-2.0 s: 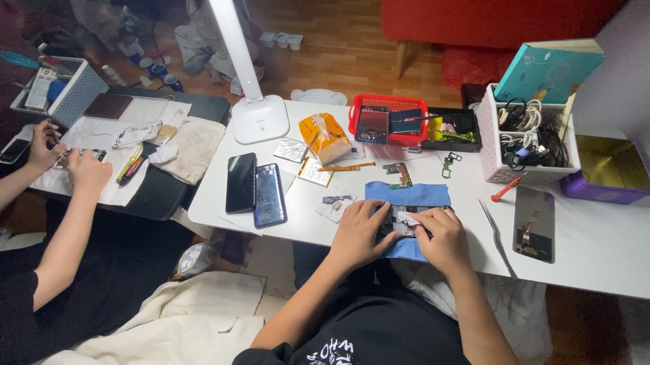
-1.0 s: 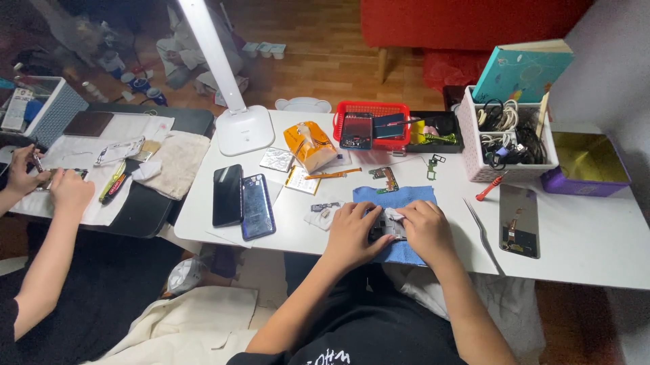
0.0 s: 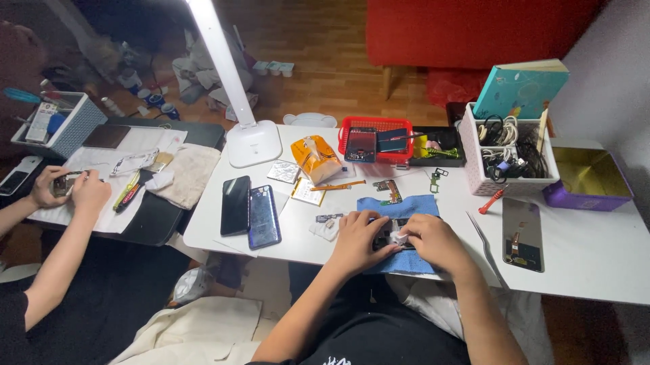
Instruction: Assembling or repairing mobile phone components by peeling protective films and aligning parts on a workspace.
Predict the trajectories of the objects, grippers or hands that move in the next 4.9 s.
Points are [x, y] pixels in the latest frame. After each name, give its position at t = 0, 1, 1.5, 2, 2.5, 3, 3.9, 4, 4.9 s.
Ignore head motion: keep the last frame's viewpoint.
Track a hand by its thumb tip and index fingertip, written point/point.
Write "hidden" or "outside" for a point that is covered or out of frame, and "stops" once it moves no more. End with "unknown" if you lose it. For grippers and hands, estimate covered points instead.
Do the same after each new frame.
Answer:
small white wipe: [399, 236] [403, 222] [403, 223] [403, 225] [403, 223] [404, 223] [398, 233] stops
right hand: [408, 237]/[403, 238] [411, 225]/[403, 221] [410, 228]/[401, 218] [409, 232]/[401, 221] [408, 231]/[402, 220] [407, 231]/[402, 220] [395, 238]/[397, 233] [392, 237]/[398, 234] [401, 238]/[399, 239]

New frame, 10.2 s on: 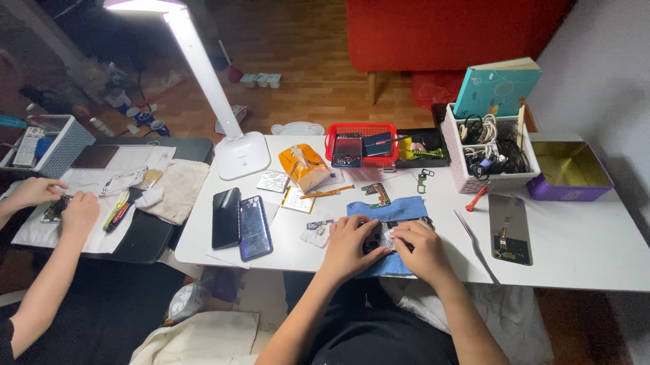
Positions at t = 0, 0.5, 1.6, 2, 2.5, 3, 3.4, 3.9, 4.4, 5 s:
black and silver phone frame: [388, 235] [388, 234] [394, 234] [391, 233] [389, 233] [395, 219] [389, 232] stops
small white wipe: [389, 236] [388, 234] [398, 235] [414, 251] [406, 272] [406, 272] [401, 247] [377, 228] [364, 225] [363, 232]
left hand: [387, 252]/[377, 223] [387, 250]/[376, 223] [387, 251]/[374, 220] [388, 255]/[372, 221] [366, 222]/[369, 213] [370, 222]/[372, 219] [378, 262]/[377, 250] [370, 255]/[371, 247] [372, 255]/[357, 214] [374, 256]/[362, 214]
right hand: [396, 237]/[392, 238] [393, 235]/[389, 235] [401, 231]/[398, 232] [417, 248]/[411, 249] [407, 271]/[401, 271] [409, 271]/[404, 273] [401, 246]/[399, 245] [382, 232]/[380, 232] [375, 227]/[369, 229] [374, 235]/[363, 240]

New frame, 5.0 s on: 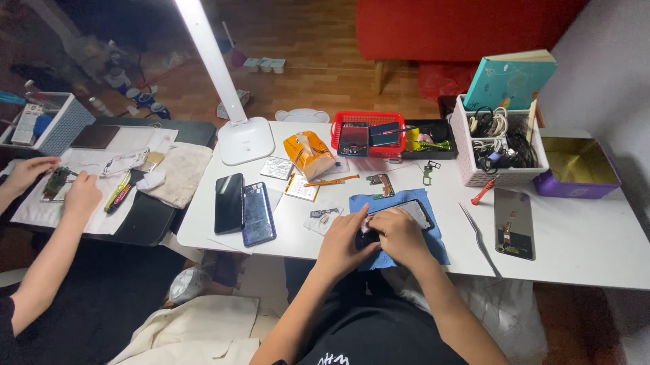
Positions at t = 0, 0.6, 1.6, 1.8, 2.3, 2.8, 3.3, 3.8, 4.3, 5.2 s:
small white wipe: [368, 222] [371, 238] [380, 224] [371, 226] [370, 231] [370, 230] [370, 231] [370, 231] [370, 231] [380, 223]
white desk lamp: [229, 97] [229, 97] [229, 97] [229, 97] [227, 85] [222, 81] [223, 84] [222, 87] [222, 86] [222, 92]
left hand: [379, 246]/[369, 205] [376, 247]/[370, 207] [373, 246]/[366, 213] [371, 247]/[368, 212] [230, 38]/outside [220, 44]/outside [238, 86]/[189, 49] [244, 99]/[197, 64] [239, 78]/[181, 37] [382, 238]/[373, 211]
right hand: [378, 225]/[367, 231] [385, 233]/[371, 242] [391, 225]/[381, 227] [381, 226]/[372, 229] [381, 233]/[372, 231] [380, 235]/[372, 230] [380, 235]/[373, 229] [379, 236]/[371, 229] [379, 236]/[372, 229] [387, 227]/[380, 225]

